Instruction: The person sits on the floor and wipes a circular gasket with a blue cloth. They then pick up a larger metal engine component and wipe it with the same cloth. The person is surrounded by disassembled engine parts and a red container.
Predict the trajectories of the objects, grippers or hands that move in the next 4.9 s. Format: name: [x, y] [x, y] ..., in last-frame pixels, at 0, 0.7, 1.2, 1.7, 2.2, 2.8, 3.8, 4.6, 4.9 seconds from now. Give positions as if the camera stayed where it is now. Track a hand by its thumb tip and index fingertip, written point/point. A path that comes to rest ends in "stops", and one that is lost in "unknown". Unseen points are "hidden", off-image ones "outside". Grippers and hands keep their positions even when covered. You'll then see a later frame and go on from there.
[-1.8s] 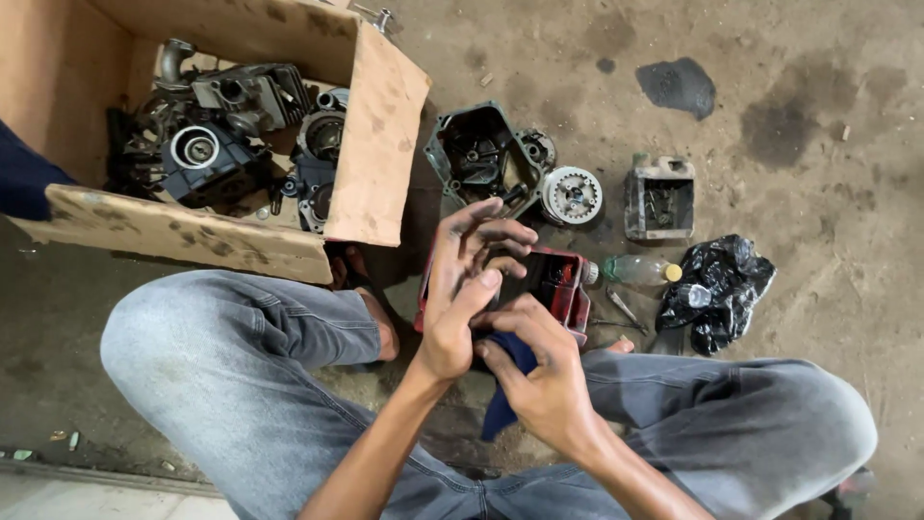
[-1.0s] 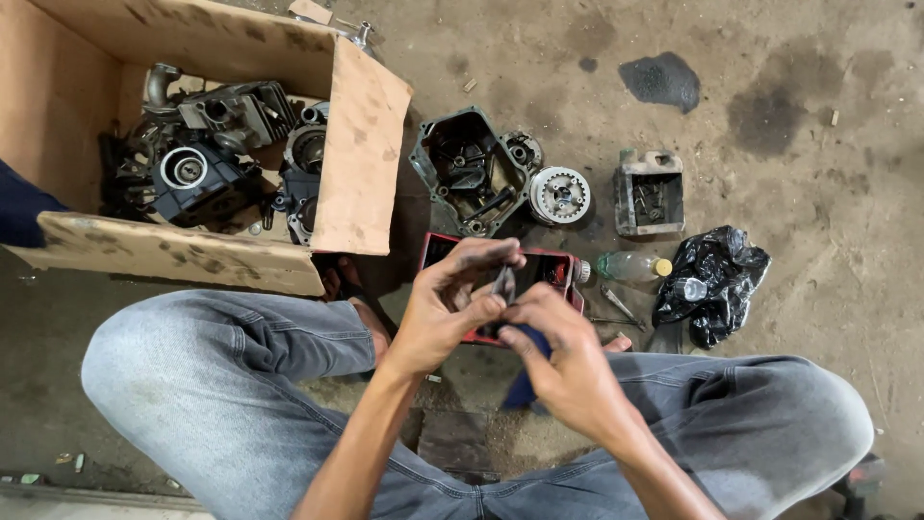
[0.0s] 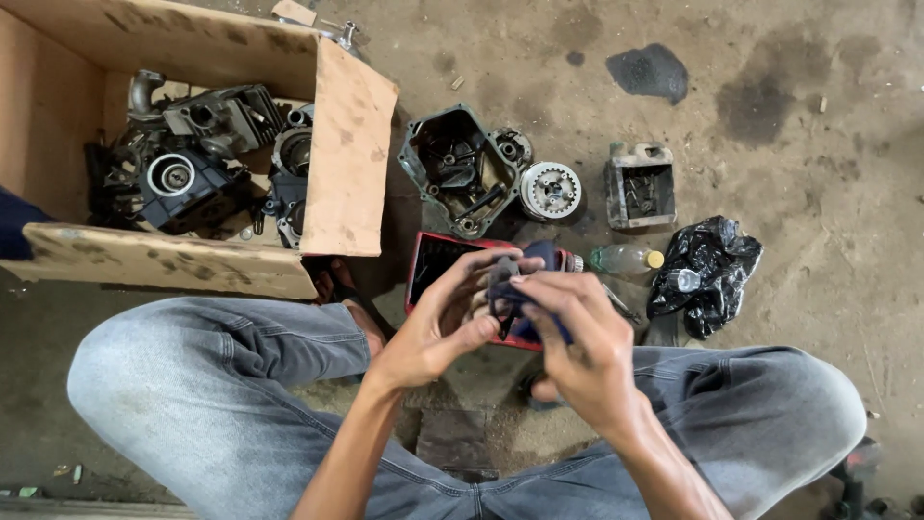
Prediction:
dark circular gasket: [502, 293] [526, 307] [526, 294] [495, 302] [491, 299] [503, 286] [496, 284] [502, 295] [491, 279]
blue cloth: [537, 298] [549, 370] [540, 351] [572, 285] [527, 353] [516, 312] [515, 307] [543, 289] [490, 301]
left hand: [500, 330]/[518, 255] [535, 340]/[547, 270] [533, 329]/[539, 258] [461, 252]/[522, 299] [476, 273]/[520, 267] [492, 269]/[504, 258] [475, 279]/[517, 239] [470, 260]/[504, 247] [466, 271]/[479, 257]
right hand: [532, 311]/[523, 282] [538, 326]/[524, 321] [528, 321]/[516, 320] [555, 288]/[540, 286] [508, 324]/[494, 315] [499, 296]/[494, 284] [500, 292]/[491, 281] [535, 273]/[528, 252] [487, 305]/[469, 288]

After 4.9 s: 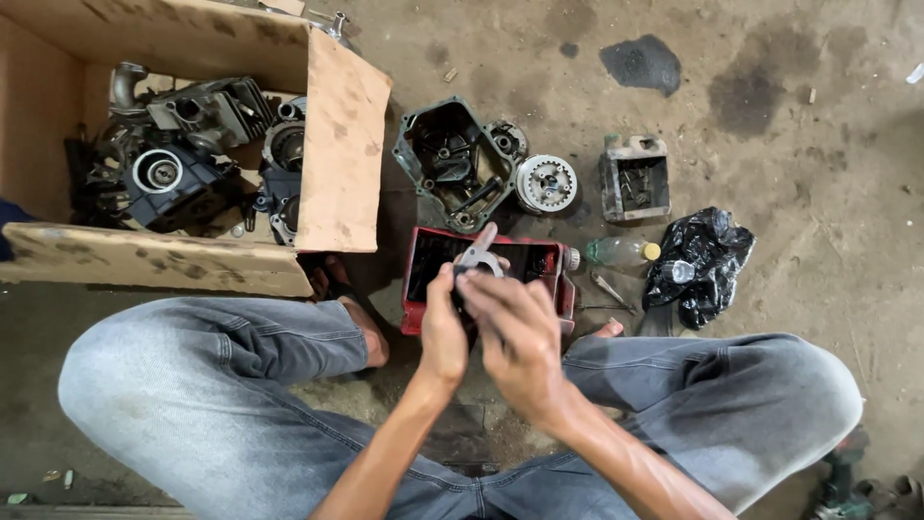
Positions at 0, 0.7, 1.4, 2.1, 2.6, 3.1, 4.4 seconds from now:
dark circular gasket: [479, 274] [477, 282] [453, 277] [463, 275] [466, 279] [462, 277] [452, 309]
blue cloth: [479, 296] [524, 266] [491, 296] [490, 290] [508, 275] [521, 313] [464, 295]
left hand: [454, 267]/[466, 252] [445, 257]/[475, 238] [409, 258]/[461, 235] [411, 249]/[488, 227] [419, 249]/[482, 225] [423, 249]/[466, 237] [402, 248]/[482, 228]
right hand: [477, 300]/[458, 284] [508, 267]/[485, 256] [467, 323]/[439, 316] [476, 318]/[447, 309] [507, 291]/[479, 272] [493, 296]/[489, 284] [471, 318]/[447, 304]

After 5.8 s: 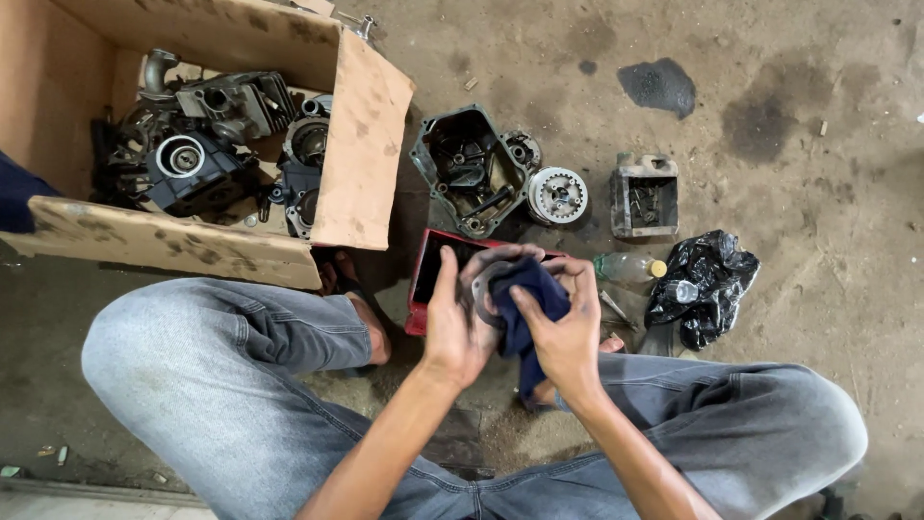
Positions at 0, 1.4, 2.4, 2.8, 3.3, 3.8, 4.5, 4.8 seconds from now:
blue cloth: [527, 308] [513, 328] [539, 327] [530, 346] [527, 340] [531, 341] [556, 337] [530, 329]
left hand: [446, 247]/[514, 244] [443, 248]/[509, 224] [466, 260]/[526, 233] [470, 269]/[536, 250] [469, 266]/[534, 246] [477, 269]/[543, 254] [448, 247]/[514, 234] [449, 250]/[515, 234]
right hand: [504, 287]/[538, 271] [490, 309]/[527, 318] [522, 283]/[528, 292] [527, 292]/[534, 300] [525, 310]/[535, 305] [535, 311]/[542, 293] [551, 319]/[568, 289] [504, 314]/[531, 319]

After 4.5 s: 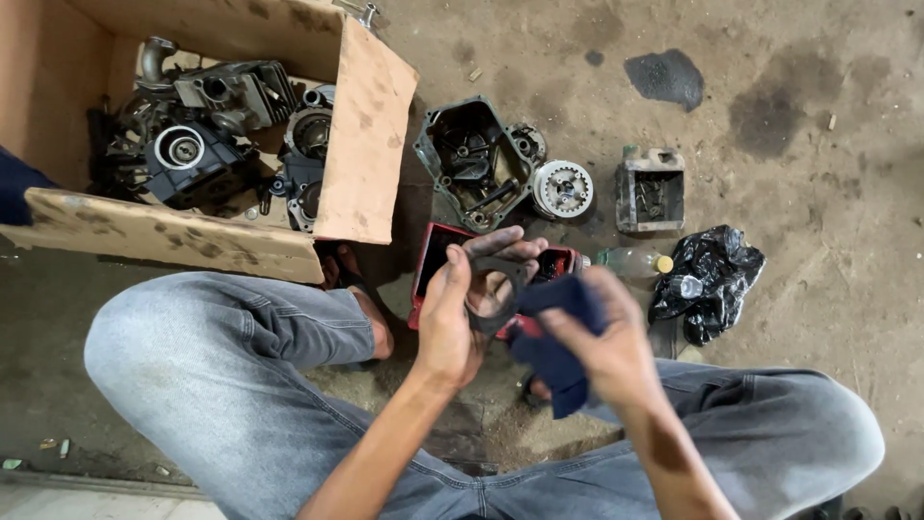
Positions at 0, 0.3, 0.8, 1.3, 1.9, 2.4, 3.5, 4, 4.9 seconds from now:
dark circular gasket: [492, 293] [494, 293] [506, 297] [507, 298] [523, 306] [515, 304] [522, 303] [528, 304] [528, 310]
blue cloth: [556, 335] [530, 326] [561, 311] [548, 313] [555, 315] [549, 313] [562, 305] [566, 292] [561, 290]
left hand: [446, 244]/[514, 230] [448, 246]/[515, 230] [471, 251]/[530, 235] [470, 251]/[529, 231] [503, 261]/[546, 239] [490, 256]/[537, 229] [515, 274]/[525, 263] [523, 278]/[534, 268] [516, 285]/[524, 276]
right hand: [551, 316]/[569, 286] [503, 311]/[530, 316] [542, 269]/[557, 257] [521, 295]/[535, 282] [542, 272]/[538, 282] [521, 287]/[533, 291] [531, 283]/[548, 294] [538, 267]/[546, 291] [523, 266]/[547, 263]

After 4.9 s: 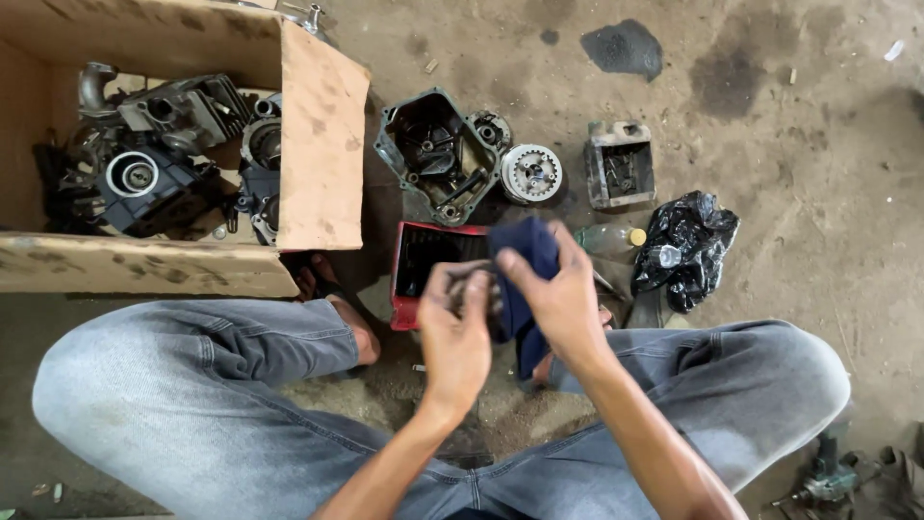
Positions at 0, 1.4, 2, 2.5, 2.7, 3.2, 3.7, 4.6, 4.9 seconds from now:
dark circular gasket: [495, 300] [488, 292] [495, 294] [483, 283] [479, 279] [478, 290] [461, 276] [455, 277] [464, 280]
blue cloth: [525, 277] [528, 281] [527, 276] [546, 292] [563, 286] [524, 288] [513, 297] stops
left hand: [480, 277]/[488, 267] [466, 271]/[477, 264] [486, 279]/[493, 271] [459, 264]/[470, 257] [454, 262]/[464, 253] [454, 270]/[461, 264] [431, 265]/[439, 261] stops
right hand: [485, 257]/[509, 251] [498, 255]/[511, 255] [490, 250]/[518, 254] [522, 258]/[536, 247] [547, 252]/[557, 232] [482, 275]/[503, 259] [479, 286]/[500, 277] [468, 276]/[494, 280] [473, 264]/[498, 271]

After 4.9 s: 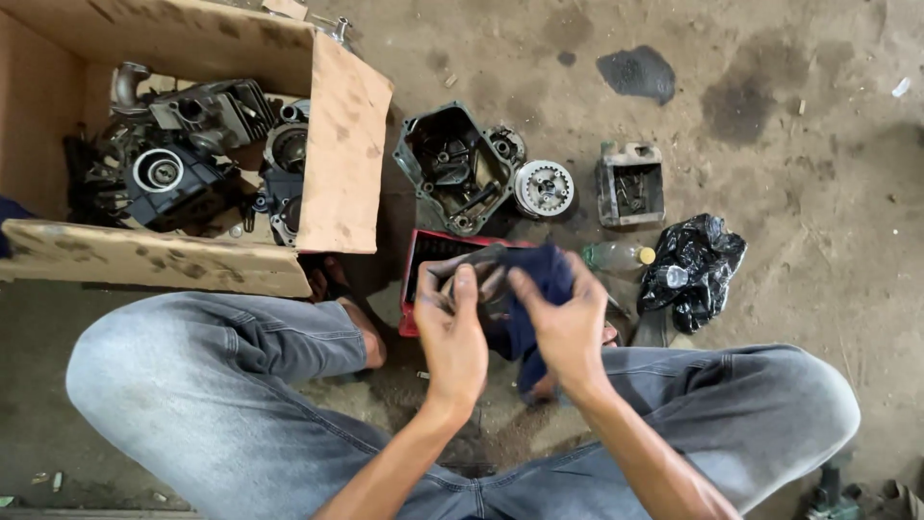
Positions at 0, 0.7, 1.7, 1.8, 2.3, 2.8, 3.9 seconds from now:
dark circular gasket: [485, 286] [489, 276] [488, 278] [501, 290] [499, 287] [517, 301] [497, 282]
blue cloth: [534, 300] [533, 306] [529, 309] [541, 297] [538, 304] [547, 295] [531, 327]
left hand: [460, 269]/[468, 266] [459, 266]/[466, 262] [463, 269]/[469, 268] [466, 274]/[474, 273] [475, 274]/[481, 269] [515, 289]/[523, 290] [461, 272]/[470, 268]
right hand: [494, 270]/[519, 279] [492, 299]/[521, 306] [492, 302]/[518, 297] [519, 271]/[527, 297] [503, 298]/[519, 290] [523, 263]/[543, 267] [506, 302]/[521, 297]

